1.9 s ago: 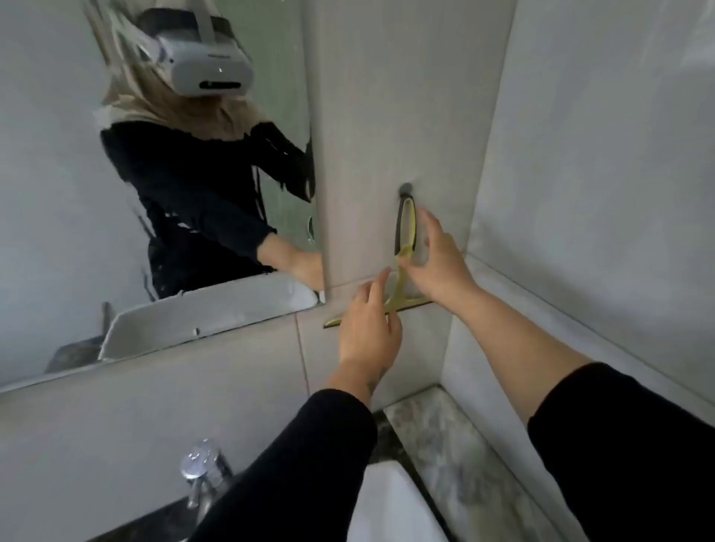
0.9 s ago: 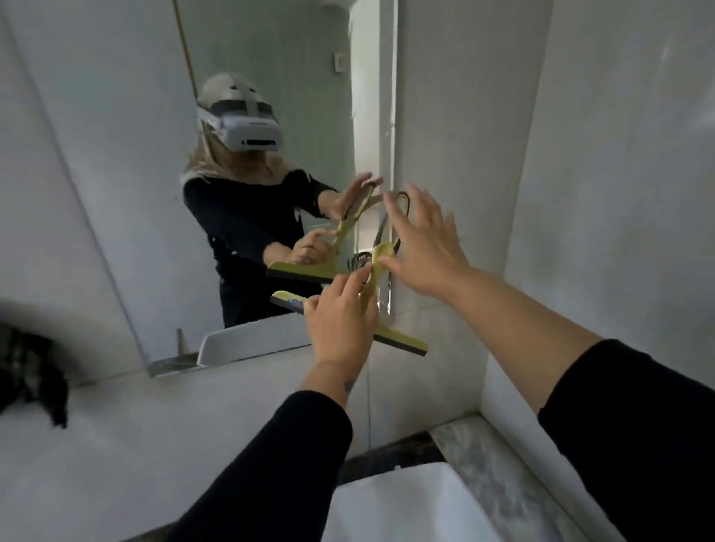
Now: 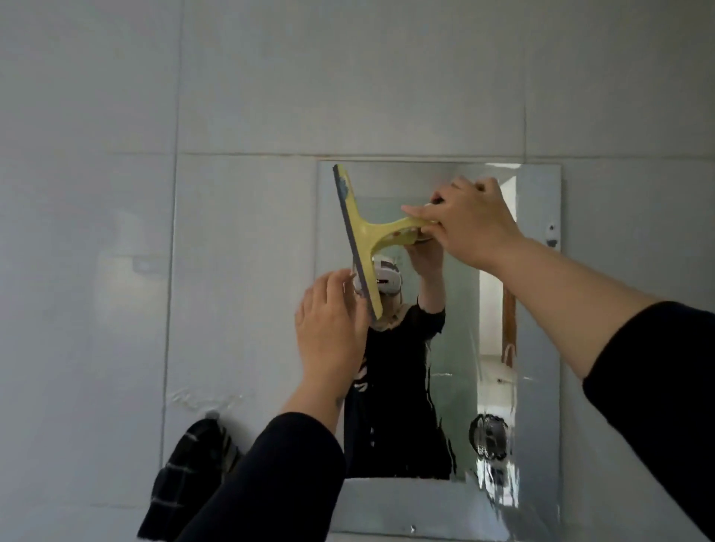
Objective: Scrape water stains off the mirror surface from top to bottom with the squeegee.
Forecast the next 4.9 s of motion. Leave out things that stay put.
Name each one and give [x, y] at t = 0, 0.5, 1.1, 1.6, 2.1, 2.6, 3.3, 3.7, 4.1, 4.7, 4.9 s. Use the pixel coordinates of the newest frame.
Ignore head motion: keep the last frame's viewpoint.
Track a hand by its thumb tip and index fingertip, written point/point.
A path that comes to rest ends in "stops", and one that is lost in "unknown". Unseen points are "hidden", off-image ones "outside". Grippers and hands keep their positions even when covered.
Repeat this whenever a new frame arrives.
yellow squeegee: [374, 235] [345, 180] [427, 186] [532, 190] [459, 226] [386, 245] [494, 242] [528, 279] [440, 279] [413, 298] [443, 299]
left hand: [363, 298]/[349, 273] [390, 322]/[339, 279] [390, 326]/[339, 281] [390, 326]/[340, 281] [388, 327]/[333, 284] [384, 344]/[321, 306] [384, 343]/[323, 305] [387, 346]/[326, 304] [382, 347]/[323, 303] [381, 351]/[326, 314] [391, 359]/[342, 317]
right hand: [422, 217]/[402, 202] [380, 175]/[352, 158] [469, 189]/[441, 171] [550, 211]/[541, 185] [449, 252]/[462, 223] [414, 274]/[394, 239] [522, 270]/[503, 237] [525, 312]/[528, 279] [434, 314]/[443, 281] [457, 331]/[420, 296] [488, 333]/[452, 294]

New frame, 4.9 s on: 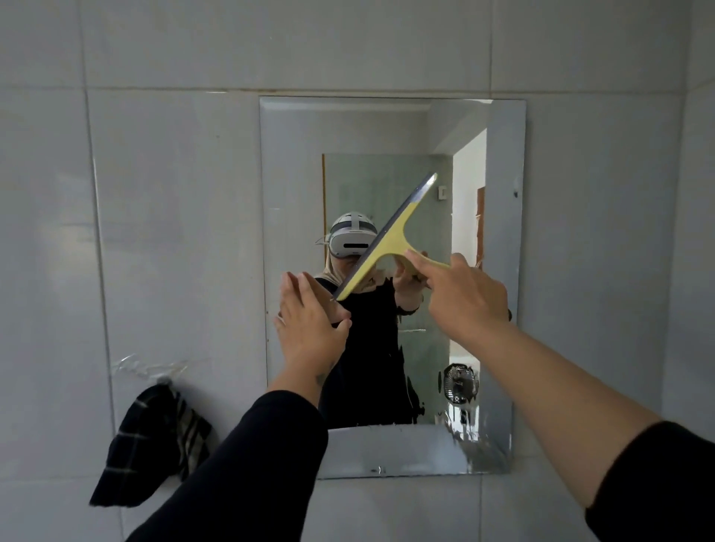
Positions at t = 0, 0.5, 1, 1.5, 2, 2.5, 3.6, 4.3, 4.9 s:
yellow squeegee: [397, 245] [483, 250] [433, 288] [348, 297] [414, 302] [463, 330] [374, 374] [470, 381] [380, 421]
left hand: [348, 311]/[295, 270] [354, 320]/[301, 273] [330, 332]/[281, 281] [320, 346]/[273, 295] [344, 348]/[307, 293] [342, 351]/[307, 296] [325, 391]/[306, 340] [343, 396]/[324, 342] [314, 399]/[298, 352]
right hand: [443, 279]/[407, 240] [493, 290]/[488, 253] [416, 327]/[433, 292] [371, 354]/[354, 301] [460, 346]/[422, 299] [467, 377]/[467, 334] [423, 421]/[383, 373] [483, 429]/[478, 384] [380, 477]/[385, 424]

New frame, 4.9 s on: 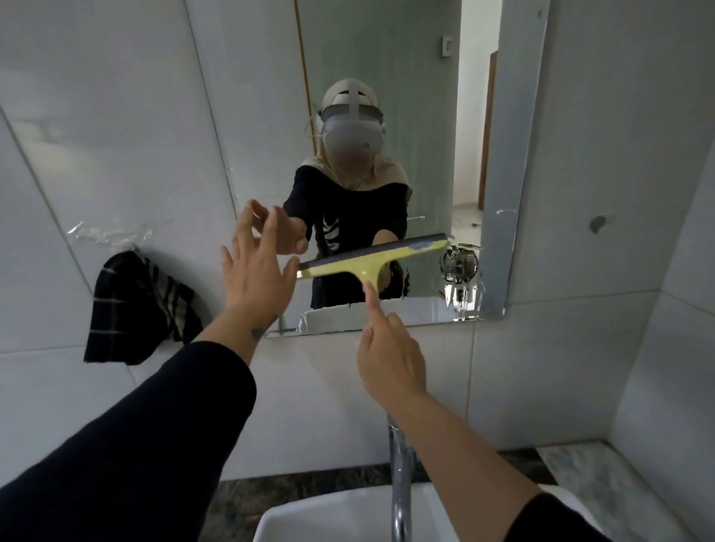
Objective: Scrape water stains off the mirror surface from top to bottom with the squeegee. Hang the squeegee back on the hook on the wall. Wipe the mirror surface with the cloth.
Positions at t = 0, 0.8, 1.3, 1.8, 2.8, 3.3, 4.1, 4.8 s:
yellow squeegee: [368, 270] [431, 290] [475, 307] [478, 336] [595, 339] [610, 318] [603, 299] [576, 308]
left hand: [296, 256]/[271, 206] [358, 307]/[339, 254] [378, 310]/[361, 258] [380, 316]/[363, 259] [584, 340]/[603, 308] [585, 342]/[607, 284] [571, 340]/[574, 287] [241, 307]/[252, 283]
right hand: [370, 322]/[373, 273] [471, 334]/[442, 286] [482, 348]/[474, 306] [486, 375]/[476, 333] [615, 291]/[636, 249] [622, 248]/[637, 244] [582, 258]/[611, 232] [284, 287]/[291, 275]

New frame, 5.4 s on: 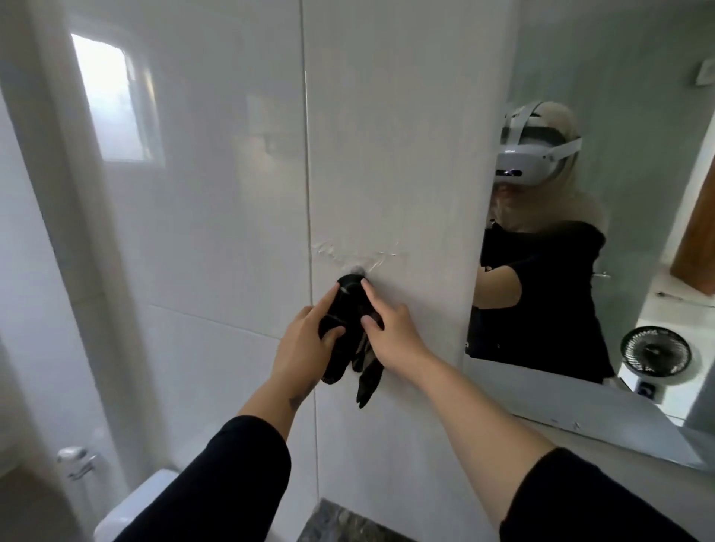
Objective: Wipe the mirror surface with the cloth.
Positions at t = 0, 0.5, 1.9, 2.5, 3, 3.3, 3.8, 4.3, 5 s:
black plaid cloth: [351, 332] [422, 280] outside outside outside outside [572, 27] outside outside
left hand: [336, 325]/[337, 281] [401, 244]/[426, 190] [589, 98]/[539, 11] [593, 106]/[549, 5] [586, 110]/[546, 6] [590, 107]/[545, 5] [538, 148]/[475, 90] [537, 172]/[493, 116] [536, 175]/[488, 121]
right hand: [361, 312]/[359, 277] [440, 212]/[446, 167] outside outside outside outside [524, 27]/outside [676, 57]/outside outside

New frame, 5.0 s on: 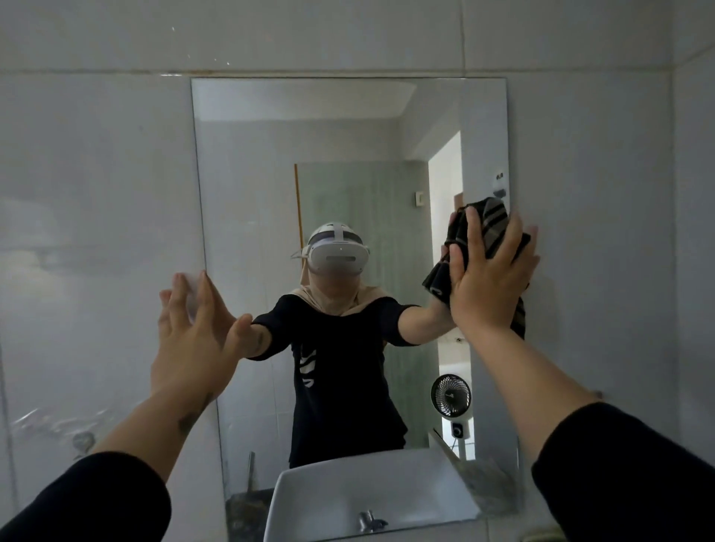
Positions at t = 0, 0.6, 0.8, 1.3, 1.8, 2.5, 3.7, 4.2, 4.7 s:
black plaid cloth: [480, 263] [291, 268] [244, 308] [320, 347] [462, 340] [385, 387] [394, 439] [492, 450] [409, 492]
left hand: [245, 313]/[198, 272] [230, 346]/[196, 302] [227, 391]/[182, 349] [254, 420]/[204, 373] [279, 420]/[208, 378] [255, 429]/[204, 381] [279, 513]/[217, 462] [292, 515]/[216, 467] [273, 519]/[214, 471]
right hand: [457, 240]/[475, 212] [242, 269]/[236, 222] [206, 319]/[189, 274] [276, 363]/[255, 323] [426, 334]/[429, 298] [348, 378]/[350, 342] [356, 449]/[342, 416] [467, 434]/[476, 402] [375, 480]/[379, 447]

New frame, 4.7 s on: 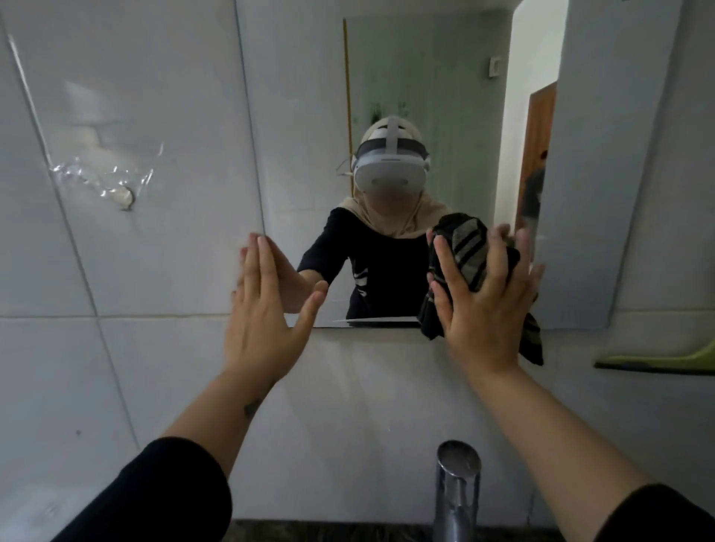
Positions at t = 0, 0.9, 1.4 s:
black plaid cloth: [476, 282] [144, 302] [109, 234]
left hand: [320, 290]/[258, 235] [129, 267]/[118, 219] [76, 197]/[97, 159]
right hand: [435, 273]/[445, 230] [164, 248]/[135, 206] [151, 207]/[141, 180]

